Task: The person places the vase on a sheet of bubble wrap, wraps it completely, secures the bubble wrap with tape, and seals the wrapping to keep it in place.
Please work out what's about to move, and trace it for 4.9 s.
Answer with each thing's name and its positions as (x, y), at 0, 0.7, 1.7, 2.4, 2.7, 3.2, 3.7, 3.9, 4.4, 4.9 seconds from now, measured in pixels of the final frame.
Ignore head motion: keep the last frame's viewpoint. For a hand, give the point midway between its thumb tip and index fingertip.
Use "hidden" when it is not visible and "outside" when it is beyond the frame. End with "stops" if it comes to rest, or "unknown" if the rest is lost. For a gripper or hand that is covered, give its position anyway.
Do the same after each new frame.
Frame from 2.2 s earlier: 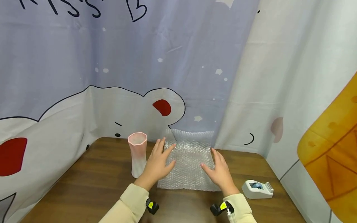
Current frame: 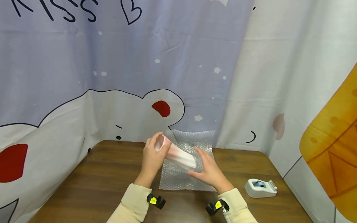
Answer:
pink and white vase: (176, 154) (181, 156) (188, 170) (188, 174) (188, 175) (188, 175) (189, 177) (190, 181) (190, 184) (188, 185)
bubble wrap sheet: (189, 162) (189, 162) (189, 162) (189, 162) (189, 162) (189, 160) (191, 163) (191, 165) (189, 166) (184, 169)
left hand: (167, 137) (170, 142) (181, 167) (183, 178) (182, 178) (179, 175) (184, 180) (185, 183) stops
right hand: (191, 159) (192, 161) (201, 170) (198, 175) (198, 179) (198, 174) (197, 178) (197, 180) (197, 180) (191, 185)

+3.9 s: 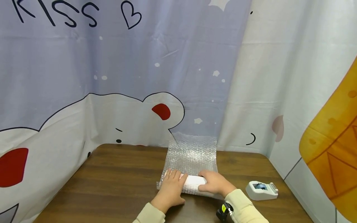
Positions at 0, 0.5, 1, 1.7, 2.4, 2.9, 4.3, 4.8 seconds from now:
pink and white vase: (191, 184) (191, 186) (189, 187) (189, 187) (189, 189) (188, 188) stops
bubble wrap sheet: (191, 167) (190, 169) (185, 171) (184, 172) (188, 174) (186, 174) (187, 179) (186, 181)
right hand: (198, 182) (197, 182) (192, 187) (191, 188) (190, 189) (189, 184) (192, 192) (191, 190)

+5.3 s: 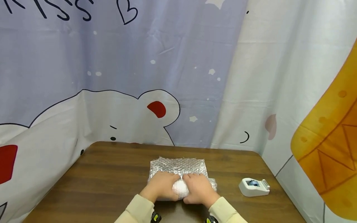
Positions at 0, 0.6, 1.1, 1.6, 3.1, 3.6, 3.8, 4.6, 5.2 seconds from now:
bubble wrap sheet: (180, 179) (181, 183) (181, 184) (180, 186) (181, 190) stops

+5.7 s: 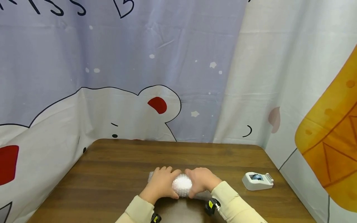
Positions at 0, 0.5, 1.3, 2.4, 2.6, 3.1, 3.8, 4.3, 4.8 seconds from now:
pink and white vase: (182, 185) (182, 185) (182, 183) (183, 178) (184, 176) (185, 172) stops
bubble wrap sheet: (183, 185) (183, 185) (183, 183) (184, 178) (185, 176) (186, 172) stops
left hand: (180, 183) (178, 184) (180, 180) (176, 176) (177, 175) (173, 169) stops
right hand: (189, 185) (187, 186) (189, 183) (189, 178) (191, 177) (197, 171) (262, 165) (265, 174) (266, 175)

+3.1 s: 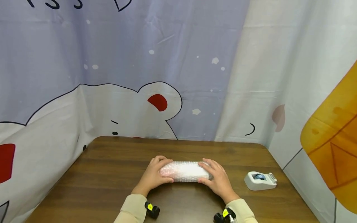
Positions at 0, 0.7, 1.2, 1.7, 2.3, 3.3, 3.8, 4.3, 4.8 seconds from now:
right hand: (198, 171) (265, 165) (268, 174) (269, 175) (269, 175) (262, 175) (268, 173) (273, 175) (272, 176)

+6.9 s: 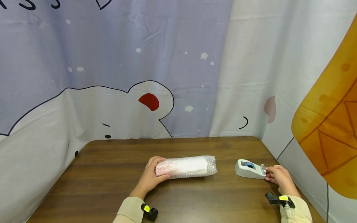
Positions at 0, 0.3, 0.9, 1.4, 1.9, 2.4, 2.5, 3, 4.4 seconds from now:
piece of clear tape: (266, 168) (267, 169) (270, 166) (272, 162) (274, 162) (260, 163) (255, 164) (242, 166) (194, 168)
left hand: (168, 167) (168, 167) (168, 167) (167, 165) (163, 161) (165, 161) (165, 161) (170, 159) (186, 165)
right hand: (265, 168) (268, 170) (272, 165) (274, 166) (274, 167) (262, 168) (258, 168) (243, 169) (195, 170)

